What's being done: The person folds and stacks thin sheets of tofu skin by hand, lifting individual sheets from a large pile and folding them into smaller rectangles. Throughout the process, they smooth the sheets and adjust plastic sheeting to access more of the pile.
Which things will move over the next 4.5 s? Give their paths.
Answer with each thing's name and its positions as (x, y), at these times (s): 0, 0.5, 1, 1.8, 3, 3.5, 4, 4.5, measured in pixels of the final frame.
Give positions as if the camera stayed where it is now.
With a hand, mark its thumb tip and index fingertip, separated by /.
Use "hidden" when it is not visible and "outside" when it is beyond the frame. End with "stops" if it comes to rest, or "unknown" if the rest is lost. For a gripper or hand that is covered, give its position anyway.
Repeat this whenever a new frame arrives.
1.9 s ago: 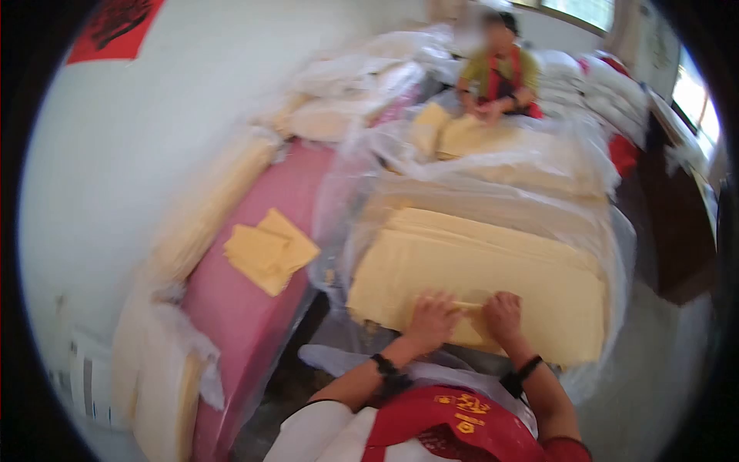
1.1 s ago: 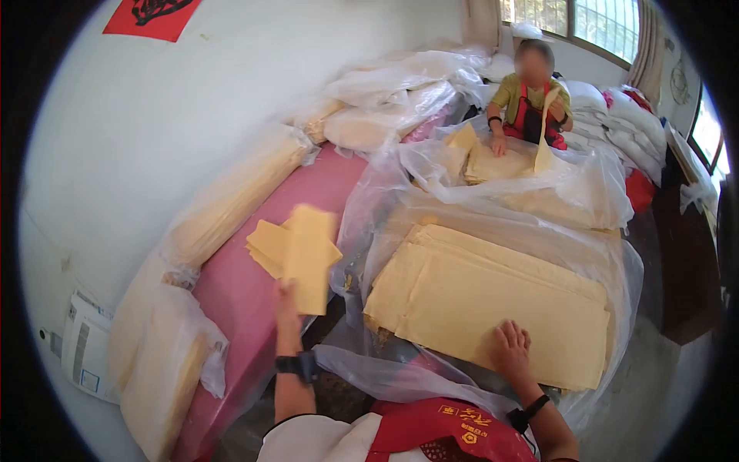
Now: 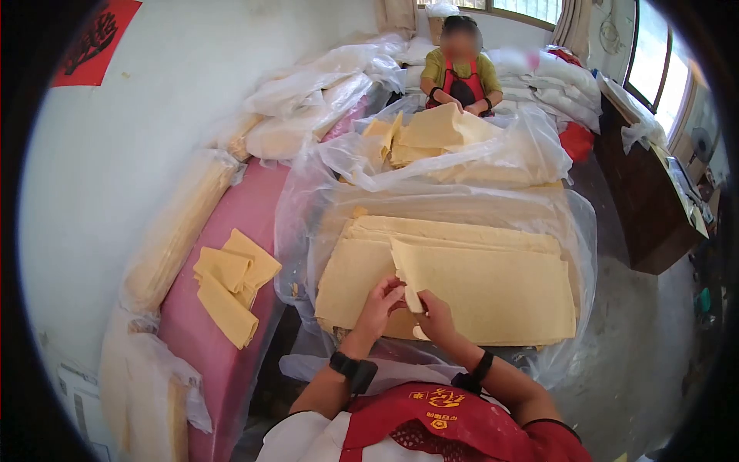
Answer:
yellow tofu skin sheet: (479, 293) (465, 290) (446, 293) (548, 277) (482, 286) (452, 278) (458, 285) (448, 292)
left hand: (403, 292)/(401, 275) (403, 304)/(395, 289) (370, 302)/(366, 302) (411, 303)/(403, 274) (371, 279)/(383, 272) (370, 278)/(376, 271) (461, 322)/(472, 296) (453, 345)/(458, 317)
right hand: (409, 312)/(414, 295) (413, 297)/(406, 304) (440, 284)/(434, 289) (611, 265)/(602, 257) (522, 329)/(506, 320) (455, 324)/(452, 299) (489, 313)/(496, 292) (463, 322)/(463, 318)

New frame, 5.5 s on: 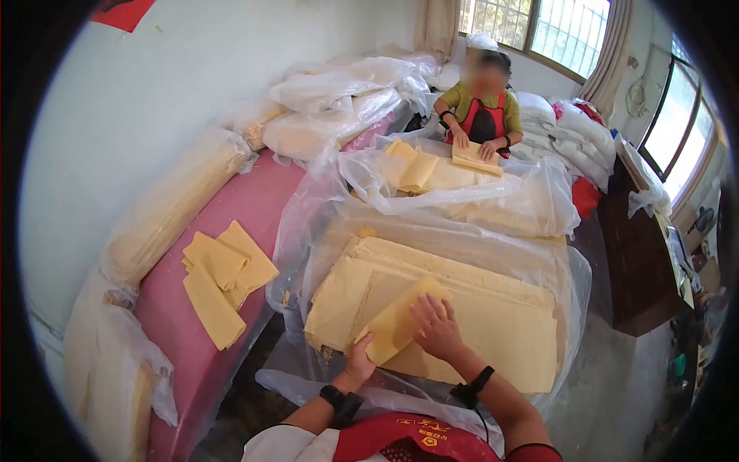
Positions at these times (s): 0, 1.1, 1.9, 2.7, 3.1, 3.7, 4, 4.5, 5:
yellow tofu skin sheet: (402, 320) (325, 304) (184, 317) stops
yellow tofu skin sheet: hidden (450, 329) (450, 329) (464, 340) (443, 332) (461, 349) (423, 343) (503, 338) (605, 316)
left hand: (375, 336)/(382, 328) (297, 321)/(297, 316) (196, 322)/(178, 312) (372, 339)/(371, 327) (371, 350)/(373, 333) (430, 353)/(417, 317) (386, 306)/(383, 309) (353, 295)/(350, 273) (448, 373)/(466, 351)
right hand: (414, 333)/(414, 306) (413, 336)/(419, 312) (425, 350)/(429, 328) (385, 365)/(389, 347) (473, 328)/(470, 332) (513, 324)/(509, 329) (463, 329)/(460, 322) (581, 336)/(576, 331) (700, 307)/(694, 293)

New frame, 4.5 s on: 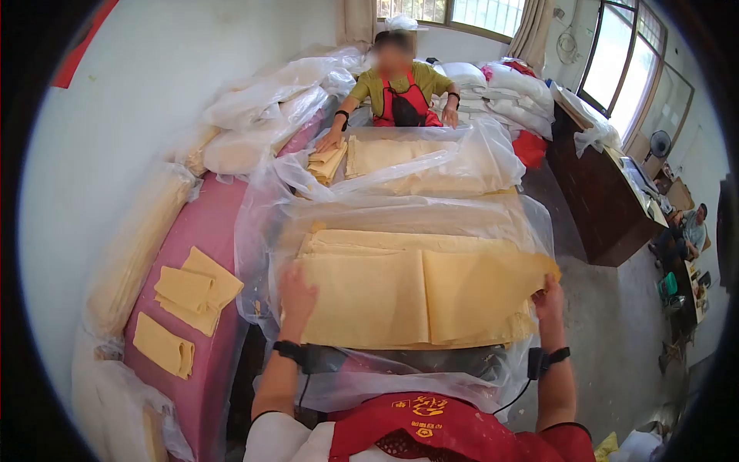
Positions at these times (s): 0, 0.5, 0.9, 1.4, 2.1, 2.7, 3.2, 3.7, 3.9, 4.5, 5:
yellow tofu skin sheet: (473, 295) (572, 250) (551, 201) (417, 286) (423, 292) (424, 302) (392, 295) (402, 301) (404, 304) (411, 304) (385, 299)
left hand: (315, 287)/(306, 266) (427, 340)/(438, 313) (427, 334)/(430, 306) (339, 294)/(350, 290) (293, 311)/(304, 303) (291, 313)/(301, 306) (278, 274)/(284, 264) (418, 347)/(436, 330) (412, 351)/(431, 335) (418, 356)/(422, 332) (364, 320)/(370, 316)
right hand: (550, 272)/(544, 269) (669, 217)/(659, 206) (578, 178)/(565, 162) (391, 368)/(383, 350) (508, 285)/(512, 277) (499, 283)/(508, 276) (480, 307)/(481, 310) (450, 324)/(444, 323) (454, 317)/(445, 319) (442, 328)/(435, 328) (406, 338)/(397, 311)

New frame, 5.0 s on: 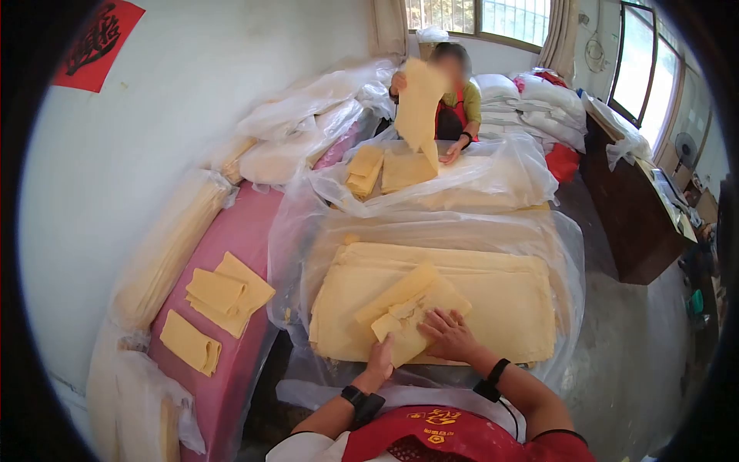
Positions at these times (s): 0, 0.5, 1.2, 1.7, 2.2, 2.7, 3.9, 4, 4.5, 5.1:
yellow tofu skin sheet: (412, 313) (412, 312) (411, 333) (403, 329) (409, 328) (270, 278) (201, 316) stops
yellow tofu skin sheet: hidden hidden hidden hidden (415, 303) (415, 303) (454, 301) (458, 303) (488, 310) (446, 315)
left hand: (391, 333)/(397, 329) (404, 319)/(406, 306) (390, 352)/(390, 347) (420, 340)/(424, 321) (392, 323)/(388, 309) (255, 312)/(254, 311) (465, 331)/(472, 312) (468, 352)/(478, 334) (431, 341)/(434, 321) (395, 313)/(394, 289)
right hand: (431, 352)/(424, 325) (427, 349)/(417, 327) (443, 347)/(447, 340) (442, 311)/(447, 309) (427, 332)/(432, 307) (446, 334)/(448, 312) (484, 293)/(464, 293) (500, 302)/(484, 304) (523, 302)/(527, 301) (490, 328)/(498, 326)

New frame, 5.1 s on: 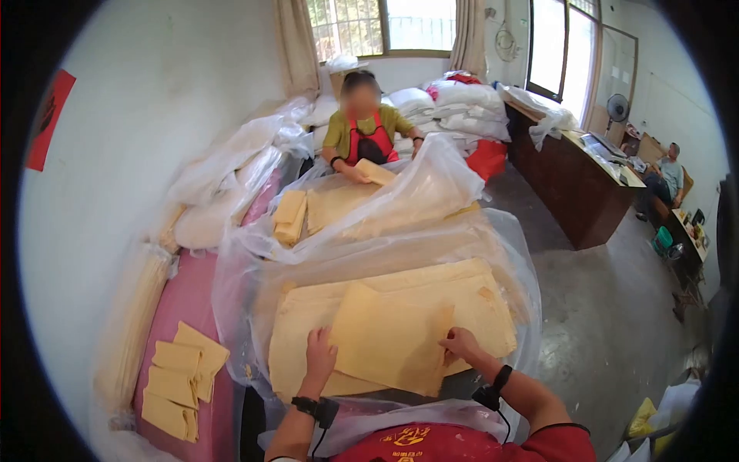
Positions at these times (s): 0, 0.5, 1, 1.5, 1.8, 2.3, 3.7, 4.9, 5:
yellow tofu skin sheet: (389, 340) (365, 340) (351, 341) (379, 367) (381, 375) (378, 371) (370, 363) (184, 330) (184, 330)
yellow tofu skin sheet: hidden hidden hidden hidden hidden hidden (369, 314) (369, 338) (368, 338)
left hand: (341, 349)/(333, 327) (380, 389)/(374, 369) (332, 363)/(337, 360) (350, 399)/(351, 390) (355, 405)/(361, 397) (356, 402)/(357, 392) (341, 363)/(334, 357) (274, 383)/(268, 377) (273, 376)/(267, 372)
right hand: (441, 340)/(449, 336) (412, 344)/(404, 347) (383, 365)/(368, 349) (390, 393)/(389, 382) (402, 374)/(398, 359) (400, 394)/(393, 376) (401, 363)/(401, 339) (404, 369)/(397, 348) (393, 369)/(389, 350)

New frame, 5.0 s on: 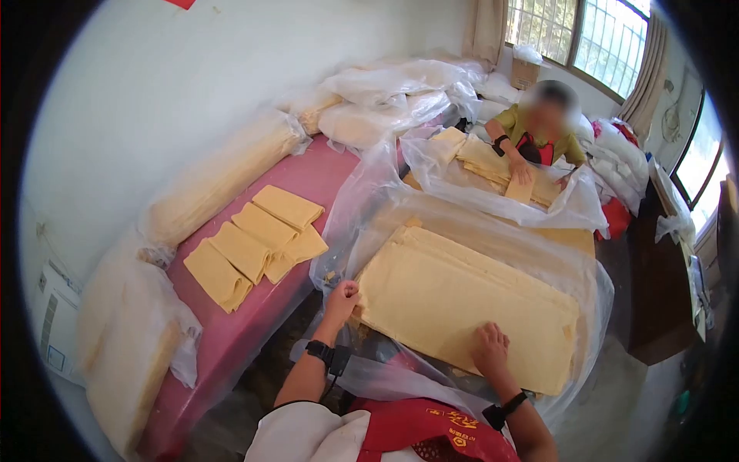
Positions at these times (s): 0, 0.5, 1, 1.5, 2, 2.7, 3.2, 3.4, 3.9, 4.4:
yellow tofu skin sheet: (468, 310) (454, 308) (452, 304) (458, 293) (494, 280) (528, 271) (502, 321) (526, 301) (481, 298) (451, 322)
left hand: (358, 294)/(355, 287) (383, 283)/(381, 276) (378, 290)/(381, 291) (350, 291)/(347, 288) (410, 296)/(412, 277) (475, 328)/(479, 302) (439, 282)/(455, 283) (496, 258)/(514, 260) (399, 245)/(412, 238) (356, 282)/(366, 279)
right hand: (471, 349)/(479, 331) (389, 296)/(392, 297) (385, 290)/(388, 293) (487, 303)/(484, 309) (536, 275)/(525, 265) (542, 278)/(533, 268) (451, 378)/(455, 359) (507, 349)/(521, 333) (551, 341)/(559, 333) (535, 349)/(532, 354)

